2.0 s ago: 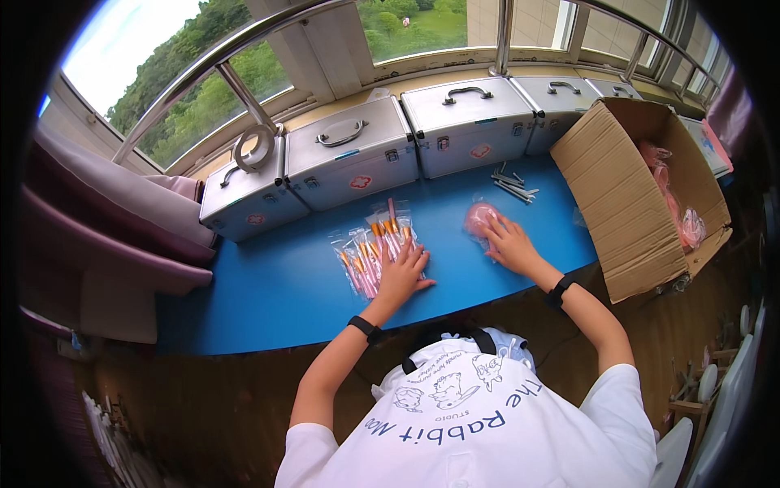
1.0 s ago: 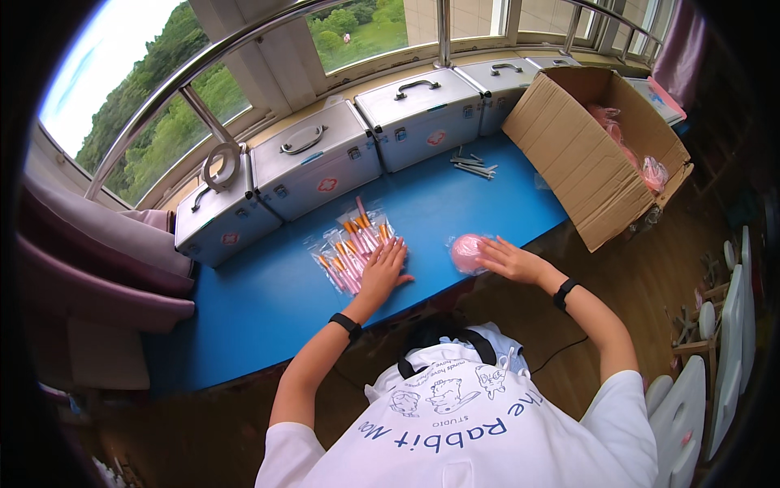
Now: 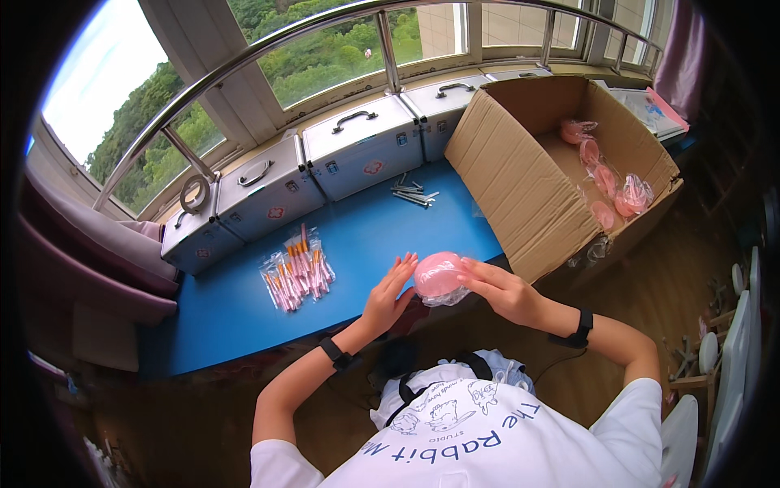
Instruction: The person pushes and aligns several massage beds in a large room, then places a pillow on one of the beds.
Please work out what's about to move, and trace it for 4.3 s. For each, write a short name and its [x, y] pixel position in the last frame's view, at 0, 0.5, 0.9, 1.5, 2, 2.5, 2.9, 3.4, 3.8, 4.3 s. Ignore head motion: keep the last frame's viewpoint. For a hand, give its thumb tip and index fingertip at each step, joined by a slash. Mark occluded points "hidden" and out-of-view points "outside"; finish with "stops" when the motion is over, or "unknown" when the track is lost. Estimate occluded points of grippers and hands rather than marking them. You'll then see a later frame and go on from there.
pink bowl in clear plastic wrap: [440, 277] [586, 175] [618, 186] hidden hidden hidden hidden hidden hidden hidden
left hand: [415, 290]/[416, 263] [493, 261]/[497, 249] [480, 287]/[484, 288] [390, 353]/[372, 368] [295, 439]/[301, 451] outside outside outside outside [596, 459]/[600, 453]
right hand: [482, 287]/[465, 274] [620, 197]/[617, 181] [634, 218]/[634, 205] [503, 280]/[501, 279] [358, 364]/[354, 364] [322, 402]/[321, 405] [331, 440]/[332, 446] [392, 470]/[395, 475] [414, 479]/[414, 485] outside

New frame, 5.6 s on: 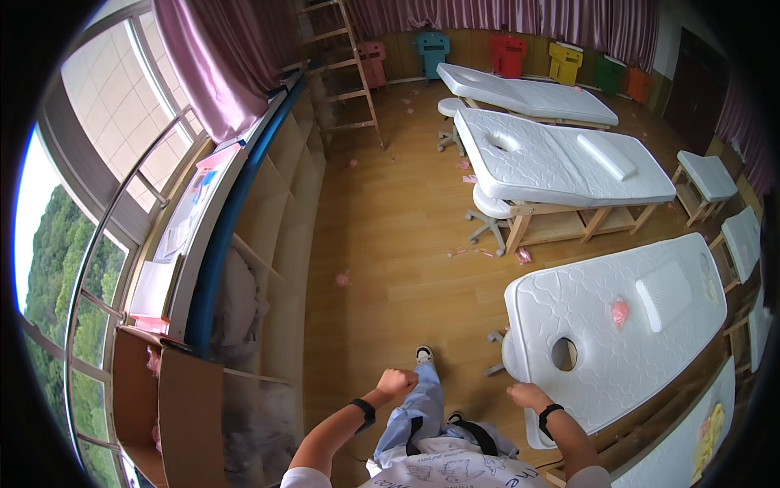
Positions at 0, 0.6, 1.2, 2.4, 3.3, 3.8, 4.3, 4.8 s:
white massage bed with a smooth pillow: [570, 162] [570, 162] [570, 162] [570, 162] [570, 179] [576, 178] [581, 187] [581, 184]
left hand: [416, 382]/[411, 384] [404, 269]/[400, 274] [390, 220]/[385, 226] [447, 134]/[441, 133] [457, 138]/[463, 135] [458, 147]/[465, 146] stops
right hand: [514, 394]/[513, 394] [478, 279]/[476, 278] [480, 225]/[480, 227] [495, 179]/[499, 178] [477, 195]/[486, 202] [475, 199]/[475, 202] [479, 208]/[479, 212] [478, 215]/[482, 221]

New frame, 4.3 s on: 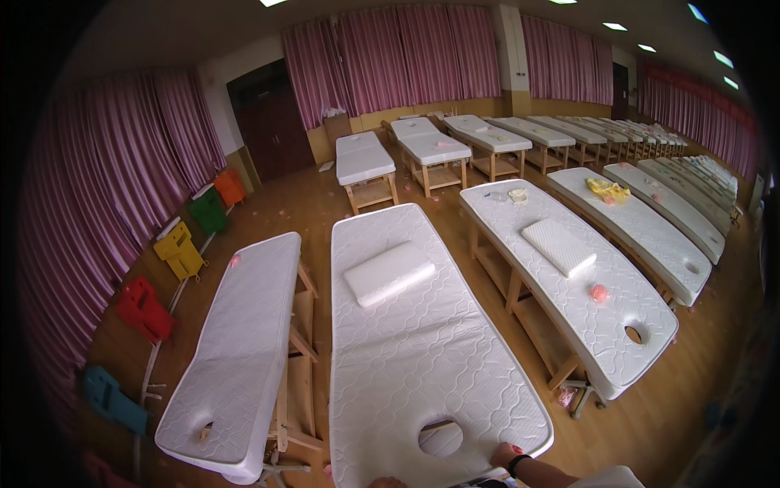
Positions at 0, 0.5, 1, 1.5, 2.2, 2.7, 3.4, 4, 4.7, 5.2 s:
left hand: outside outside outside outside/[382, 487] [332, 465]/[334, 469] [337, 462]/[338, 465] [336, 451]/[338, 453] [319, 475]/[311, 476] outside outside
right hand: [502, 461]/[506, 460] [508, 460]/[518, 454] [509, 459]/[505, 461] [505, 464]/[510, 457] [553, 423]/[542, 432] [556, 438]/[544, 436] [562, 429]/[549, 429] [559, 421]/[554, 426] [516, 463]/[520, 455] [504, 469]/[504, 463]

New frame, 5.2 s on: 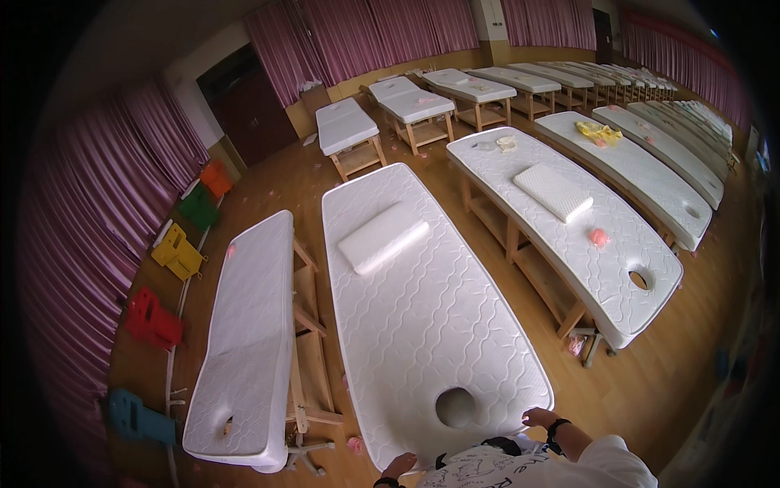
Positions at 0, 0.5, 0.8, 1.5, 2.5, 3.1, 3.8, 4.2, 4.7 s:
white massage bed without a pillow: [247, 335] [247, 335] [247, 335] [247, 335] [247, 335] [247, 335] [250, 351] [250, 347] [253, 343]
left hand: [416, 459]/[414, 456] [430, 478]/[428, 481] [435, 478]/[433, 481] outside outside outside [199, 446]/[192, 443] [203, 446]/[198, 444] [203, 450]/[208, 452]
right hand: [521, 425]/[521, 419] [544, 424]/[543, 423] [545, 408]/[543, 406] [478, 451]/[480, 450] [365, 429]/[369, 428] [293, 432]/[289, 423] [315, 431]/[326, 424] [322, 437]/[325, 436] [346, 448]/[346, 446]

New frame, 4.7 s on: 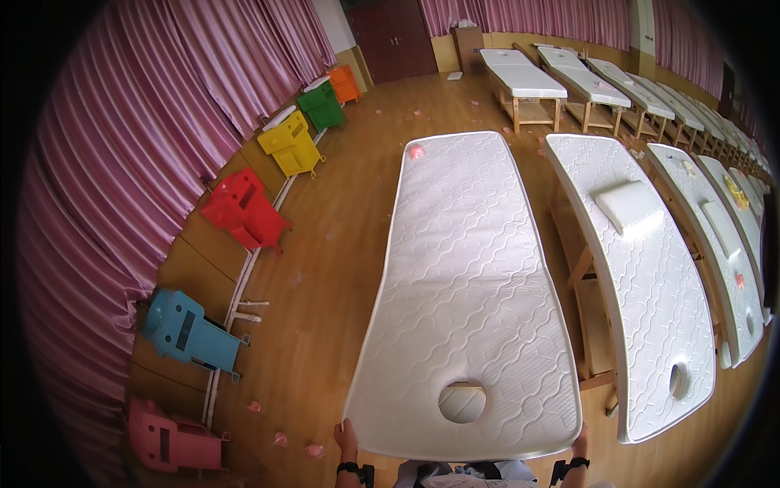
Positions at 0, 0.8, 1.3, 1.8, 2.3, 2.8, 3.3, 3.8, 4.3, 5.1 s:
left hand: [344, 421]/[346, 423] [349, 409]/[362, 411] [344, 406]/[359, 407] [345, 400]/[359, 405] [347, 403]/[347, 406] [414, 430]/[397, 405] [411, 431]/[401, 408] [408, 454]/[399, 415] [410, 454]/[401, 412] [415, 457]/[405, 417]
right hand: [579, 418]/[570, 415] [589, 421]/[578, 419] [582, 419]/[574, 418] [588, 407]/[573, 407] [590, 408]/[577, 406] [542, 419]/[559, 398] [517, 430]/[532, 407] [508, 452]/[531, 411] [507, 453]/[530, 410] [505, 456]/[527, 417]

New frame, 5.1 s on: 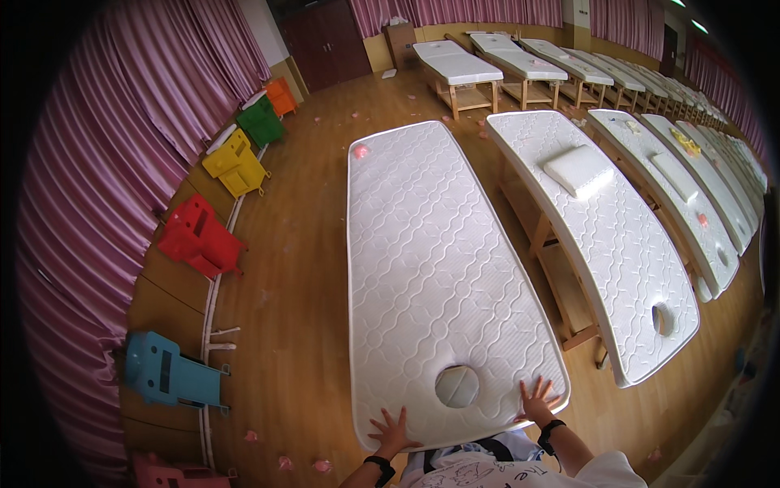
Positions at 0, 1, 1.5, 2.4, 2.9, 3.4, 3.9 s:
left hand: [423, 446]/[403, 409] [431, 447]/[410, 418] [429, 447]/[408, 419] [416, 427]/[402, 416] [396, 454]/[396, 458] outside outside
right hand: [511, 425]/[523, 383] [510, 429]/[521, 394] [511, 430]/[522, 397] [510, 428]/[518, 393] [518, 395]/[517, 397] [470, 401]/[474, 402] [408, 386]/[413, 386]

